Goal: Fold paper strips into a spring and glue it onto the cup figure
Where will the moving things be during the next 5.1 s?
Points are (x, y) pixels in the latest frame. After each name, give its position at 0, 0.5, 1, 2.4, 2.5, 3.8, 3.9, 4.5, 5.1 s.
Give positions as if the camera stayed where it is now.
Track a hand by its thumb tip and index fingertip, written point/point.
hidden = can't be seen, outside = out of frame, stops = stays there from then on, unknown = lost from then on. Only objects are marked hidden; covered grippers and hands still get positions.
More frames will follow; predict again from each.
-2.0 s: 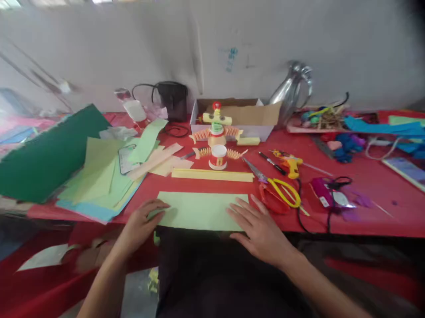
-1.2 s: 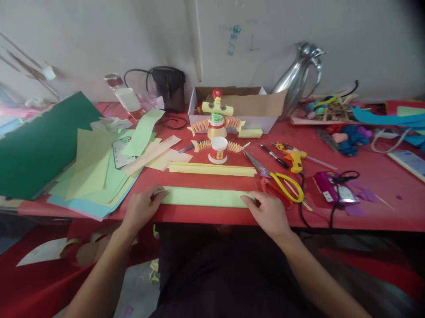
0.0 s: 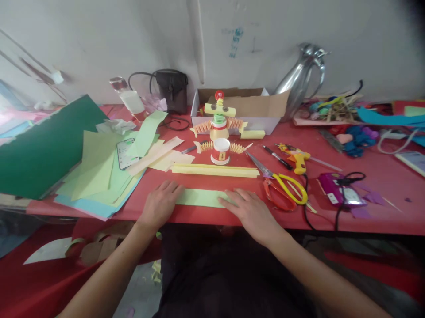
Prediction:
light green paper strip: (208, 198) (208, 196) (208, 198) (208, 193) (208, 193) (209, 194) (208, 194) (207, 194) (192, 189)
left hand: (176, 194)/(182, 191) (214, 220)/(218, 203) (172, 210)/(175, 193) (182, 186)/(178, 191) (182, 186)/(178, 191) (211, 213)/(211, 193) (208, 214)/(209, 193) (172, 195)/(170, 191) (154, 184)/(146, 184)
right hand: (239, 206)/(220, 202) (225, 210)/(217, 204) (221, 218)/(216, 203) (227, 189)/(238, 190) (227, 190)/(238, 191) (221, 209)/(220, 191) (220, 214)/(219, 195) (244, 198)/(245, 197) (241, 195)/(243, 198)

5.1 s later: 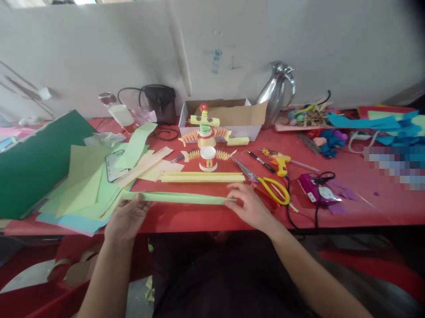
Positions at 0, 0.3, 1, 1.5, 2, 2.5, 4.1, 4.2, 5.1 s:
light green paper strip: (181, 198) (179, 199) (177, 201) (182, 205) (170, 202) (162, 186) (146, 153) stops
brown cardboard piece: (237, 115) (237, 115) (237, 115) (237, 115) (237, 115) (232, 112) (147, 74) stops
left hand: (142, 195)/(134, 196) (138, 190)/(132, 189) (187, 197)/(186, 196) (141, 197)/(144, 194) (176, 197)/(177, 191) (164, 180)/(162, 183) (148, 149)/(145, 153) stops
right hand: (227, 200)/(230, 203) (222, 208)/(228, 203) (212, 208)/(214, 213) (219, 206)/(217, 210) (212, 207)/(211, 215) (265, 112)/(264, 115) (170, 51)/(164, 33) (185, 53)/(182, 41) (208, 147)/(207, 139)

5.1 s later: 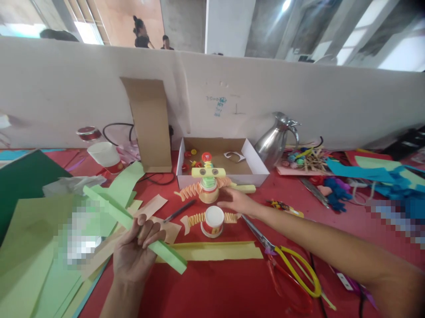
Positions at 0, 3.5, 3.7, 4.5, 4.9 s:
light green paper strip: (135, 228) hidden (135, 227) (186, 309) outside
cup figure with yellow head and red top: (209, 181) (210, 140) (211, 140) (232, 157) (232, 157)
right hand: (216, 205)/(213, 190) (215, 154)/(217, 156) (223, 149)/(225, 149) outside outside

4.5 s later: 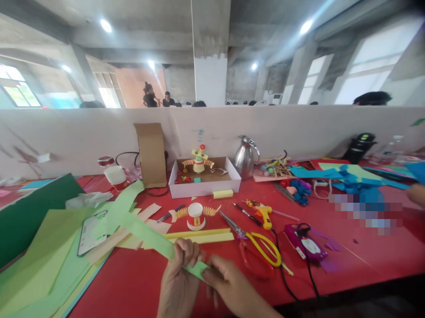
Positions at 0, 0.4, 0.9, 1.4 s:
light green paper strip: (166, 248) (170, 274) (173, 239) (142, 287)
left hand: (176, 240)/(181, 249) (143, 249)/(136, 258) unknown
right hand: (201, 266)/(203, 276) (212, 289)/(220, 297) (208, 267)/(216, 283) (196, 289)/(204, 301)

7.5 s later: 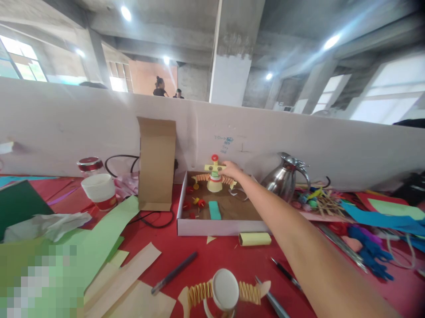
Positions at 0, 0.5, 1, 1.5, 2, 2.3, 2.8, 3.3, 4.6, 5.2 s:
right hand: (217, 175)/(219, 167) (220, 175)/(220, 166) (235, 204)/(232, 204) unknown

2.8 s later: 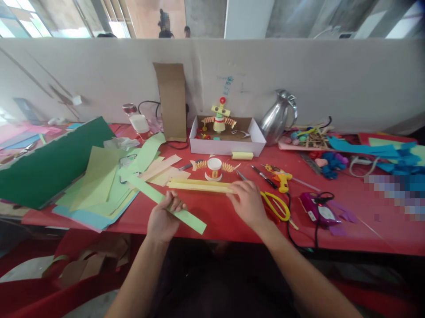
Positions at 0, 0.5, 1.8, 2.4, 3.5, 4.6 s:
light green paper strip: (167, 203) (189, 195) (164, 196) (141, 186) (149, 188) (140, 184)
yellow paper strip: (205, 185) (206, 185) (174, 184) (190, 197) (194, 201) (203, 199)
left hand: (176, 194)/(179, 197) (193, 187)/(198, 183) (188, 186)/(176, 198) (161, 178)/(150, 185) (167, 178)/(159, 182) (169, 189)/(167, 187)
right hand: (226, 195)/(224, 192) (226, 183)/(219, 180) (202, 204)/(205, 209) (220, 218)/(227, 225) (224, 223)/(228, 232) (241, 205)/(246, 208)

